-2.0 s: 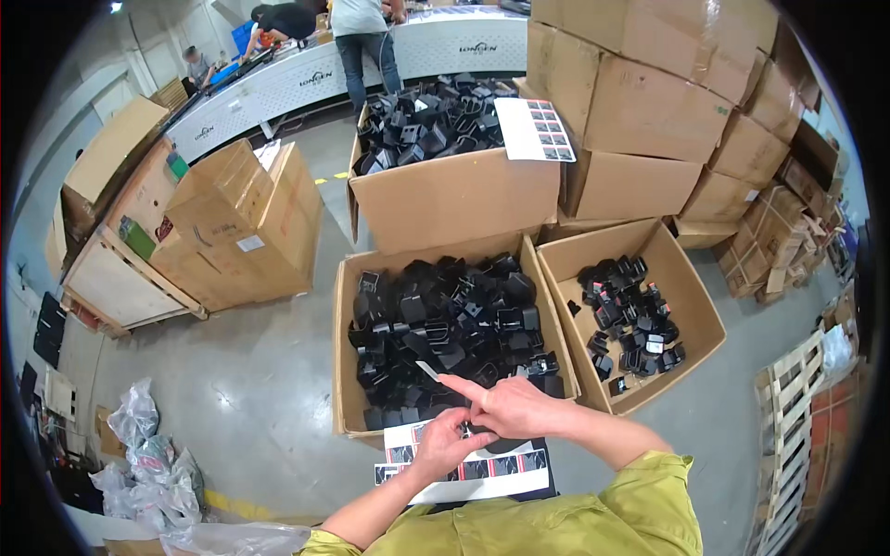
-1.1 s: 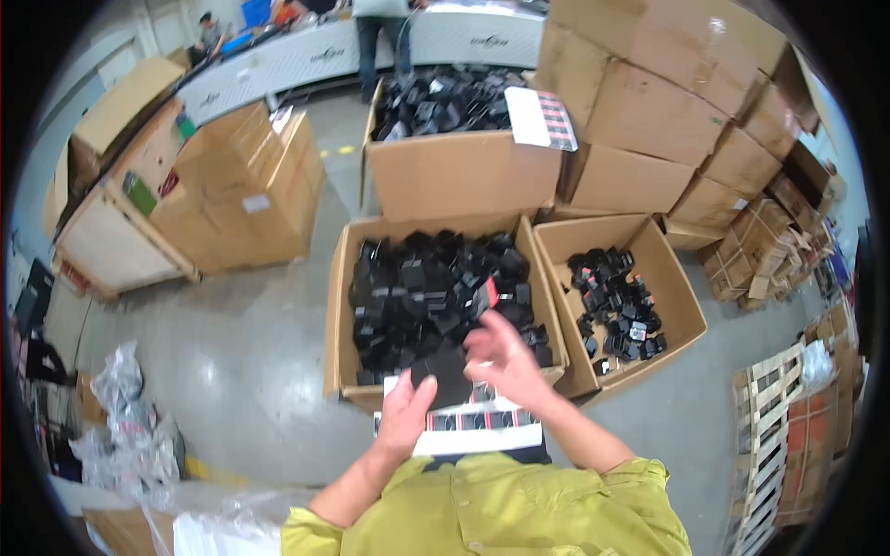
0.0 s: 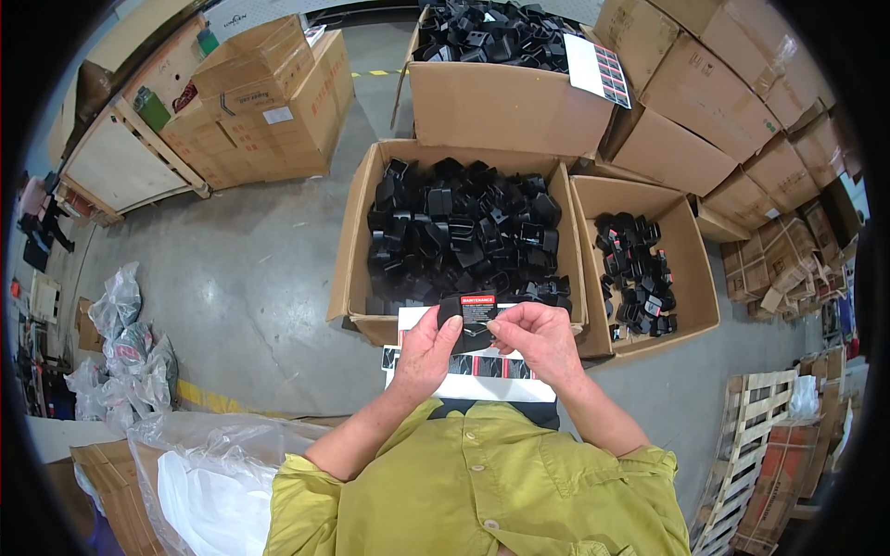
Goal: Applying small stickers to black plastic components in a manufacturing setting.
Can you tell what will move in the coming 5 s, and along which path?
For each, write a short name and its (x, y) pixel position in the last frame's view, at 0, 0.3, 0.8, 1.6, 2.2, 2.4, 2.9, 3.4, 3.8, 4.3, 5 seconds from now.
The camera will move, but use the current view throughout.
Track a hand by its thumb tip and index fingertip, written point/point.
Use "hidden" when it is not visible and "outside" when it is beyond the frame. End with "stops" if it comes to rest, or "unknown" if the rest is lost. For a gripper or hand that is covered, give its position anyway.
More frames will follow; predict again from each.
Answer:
black plastic component: (466, 322) (465, 323) (457, 326) (650, 284) hidden hidden hidden hidden hidden hidden hidden
red and black sticker: (478, 316) (477, 316) (478, 320) (658, 288) hidden hidden hidden hidden hidden hidden hidden
red and black sticker: hidden hidden hidden hidden hidden hidden (440, 355) (457, 367) (455, 367) (486, 341) (468, 326)
left hand: (457, 319)/(468, 308) (457, 321)/(467, 310) (457, 337)/(461, 324) (433, 327)/(428, 304) (416, 345)/(409, 326) (409, 347)/(401, 330) (417, 362)/(405, 339) (456, 390)/(458, 385) (457, 393)/(454, 387) (417, 380)/(411, 351) (463, 334)/(462, 315)
right hand: (494, 324)/(493, 327) (493, 325)/(493, 327) (481, 331)/(502, 322) (653, 292)/(672, 298) (493, 383)/(493, 358) (495, 378)/(495, 360) (508, 362)/(506, 360) (483, 377)/(487, 364) (459, 382)/(464, 375) (499, 339)/(499, 340) (484, 323)/(488, 326)

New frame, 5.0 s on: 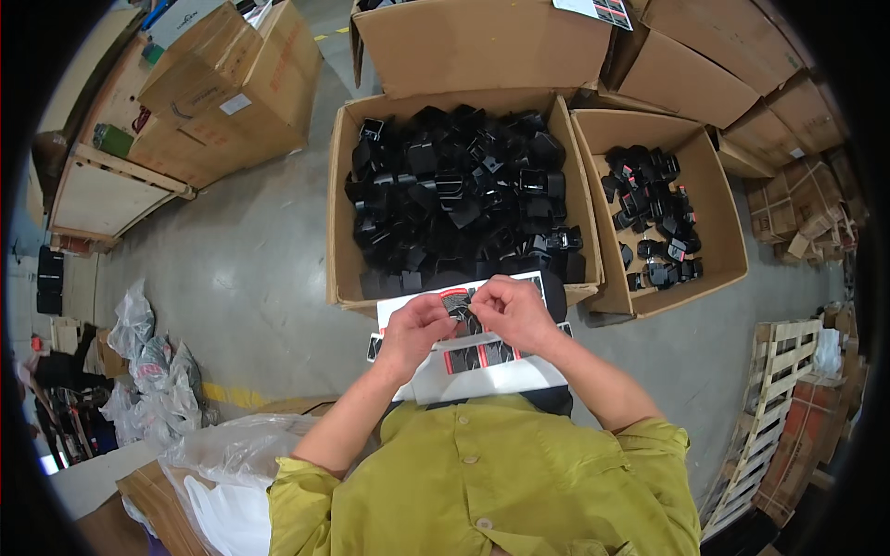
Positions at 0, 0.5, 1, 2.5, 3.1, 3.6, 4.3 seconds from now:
black plastic component: hidden hidden (502, 217) (448, 336) (449, 339) (463, 346) (639, 218)
red and black sticker: (460, 307) (434, 183) (471, 172) (469, 325) (467, 323) (480, 327) hidden
left hand: (452, 322)/(451, 298) (433, 332)/(420, 296) (439, 286)/(429, 256) (434, 331)/(446, 317) (437, 335)/(447, 322) (444, 347)/(451, 334) (410, 305)/(407, 285)
right hand: (475, 309)/(480, 310) (456, 207)/(447, 178) (517, 184)/(476, 178) (482, 341)/(487, 344) (478, 339)/(484, 344) (456, 362)/(470, 285) (671, 233)/(644, 225)

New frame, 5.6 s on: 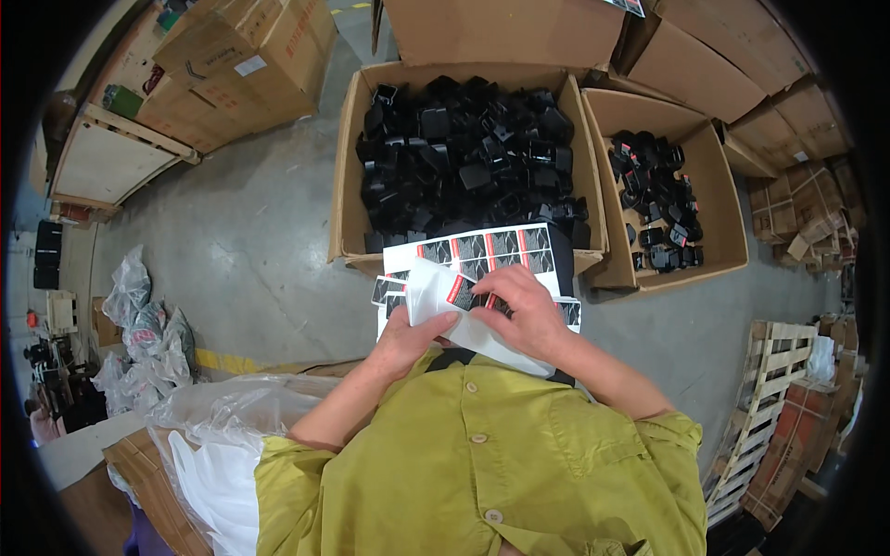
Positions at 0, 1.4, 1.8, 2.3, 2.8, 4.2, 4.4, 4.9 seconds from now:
black plastic component: hidden hidden hidden (564, 230) (564, 196) (461, 267) stops
red and black sticker: (466, 293) (459, 260) (476, 247) (576, 203) (560, 154) (481, 259) stops
narrow sticker backing sheet: (476, 314) (474, 342) (474, 342) (484, 332) (478, 320) stops
left hand: (454, 315)/(454, 303) (455, 285)/(457, 277) (469, 301)/(451, 256) (466, 352)/(472, 308) (472, 272)/(475, 229) (447, 260)/(464, 246) (447, 260)/(464, 246) unknown
right hand: (481, 310)/(484, 288) (473, 300)/(471, 286) (495, 261)/(498, 266) (572, 239)/(581, 212) (569, 199)/(559, 174) (498, 271)/(497, 274) stops

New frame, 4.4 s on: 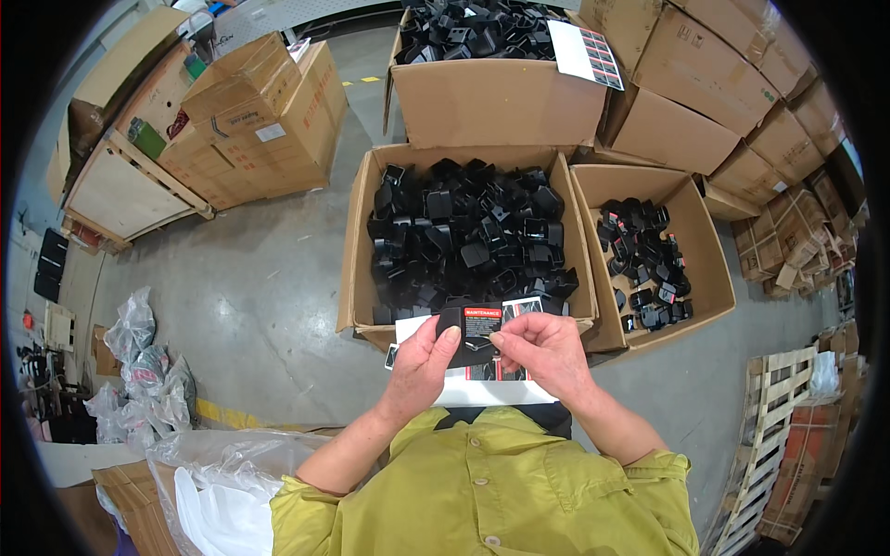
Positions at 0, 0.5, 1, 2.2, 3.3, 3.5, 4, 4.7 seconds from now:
red and black sticker: hidden hidden hidden hidden (496, 365) (496, 365) (493, 373) (515, 348)
narrow sticker backing sheet: (480, 385) (480, 385) (480, 385) (479, 380) (481, 378) (478, 367) (471, 392) (473, 406)
right hand: (497, 337)/(496, 342) (495, 335)/(495, 342) (481, 330)/(506, 307) (518, 361)/(520, 337) (500, 368)/(503, 364) (505, 357)/(504, 357) (486, 388)/(486, 379) (523, 341)/(526, 347)

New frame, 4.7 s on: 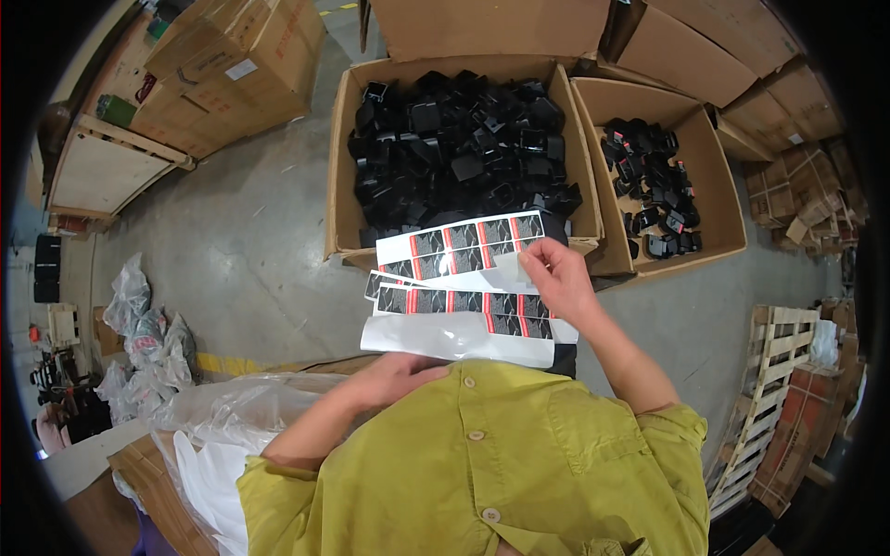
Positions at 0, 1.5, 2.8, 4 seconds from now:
red and black sticker: (508, 265) (554, 175) (521, 249) (462, 259)
narrow sticker backing sheet: (466, 335) (485, 315) stops
left hand: (442, 357)/(448, 355) (480, 306)/(472, 267) (444, 257)/(462, 243) (443, 262)/(461, 254)
right hand: (520, 260)/(525, 268) (565, 209)/(559, 193) (527, 270)/(528, 267) (489, 264)/(491, 269)

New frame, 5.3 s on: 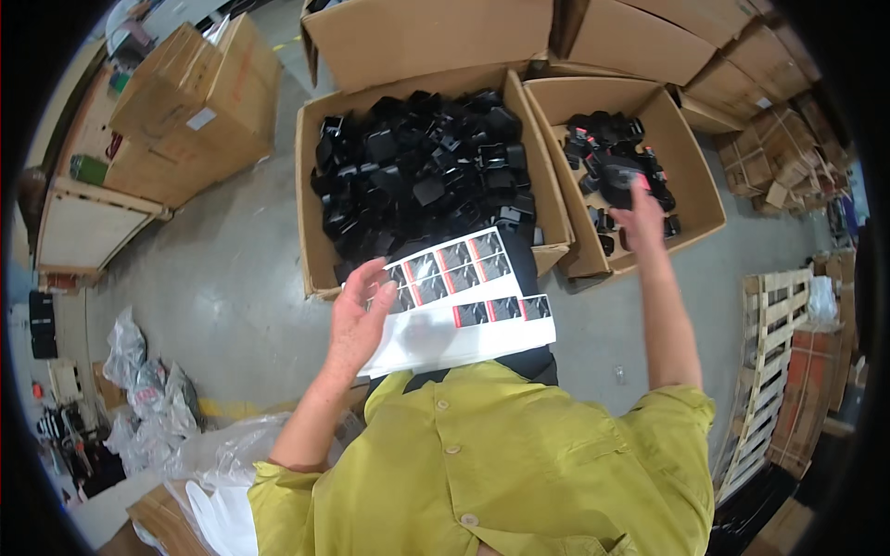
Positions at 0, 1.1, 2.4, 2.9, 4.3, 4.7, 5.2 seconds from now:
red and black sticker: (470, 314) (470, 314) (470, 291) (431, 247) (425, 226) (423, 235) (486, 131)
narrow sticker backing sheet: (459, 334) (428, 298) (426, 340) (449, 343) stops
left hand: (390, 289)/(378, 265) (436, 379)/(435, 354) (438, 353)/(447, 344) (435, 404)/(437, 375) (422, 261)/(422, 233) (422, 260)/(413, 234) (410, 281)/(392, 247)
right hand: (629, 183)/(627, 193) (473, 294)/(472, 293) (483, 274)/(483, 283) (441, 232)/(446, 238) (436, 254)/(433, 251) (448, 249)/(450, 251) (486, 172)/(494, 148)

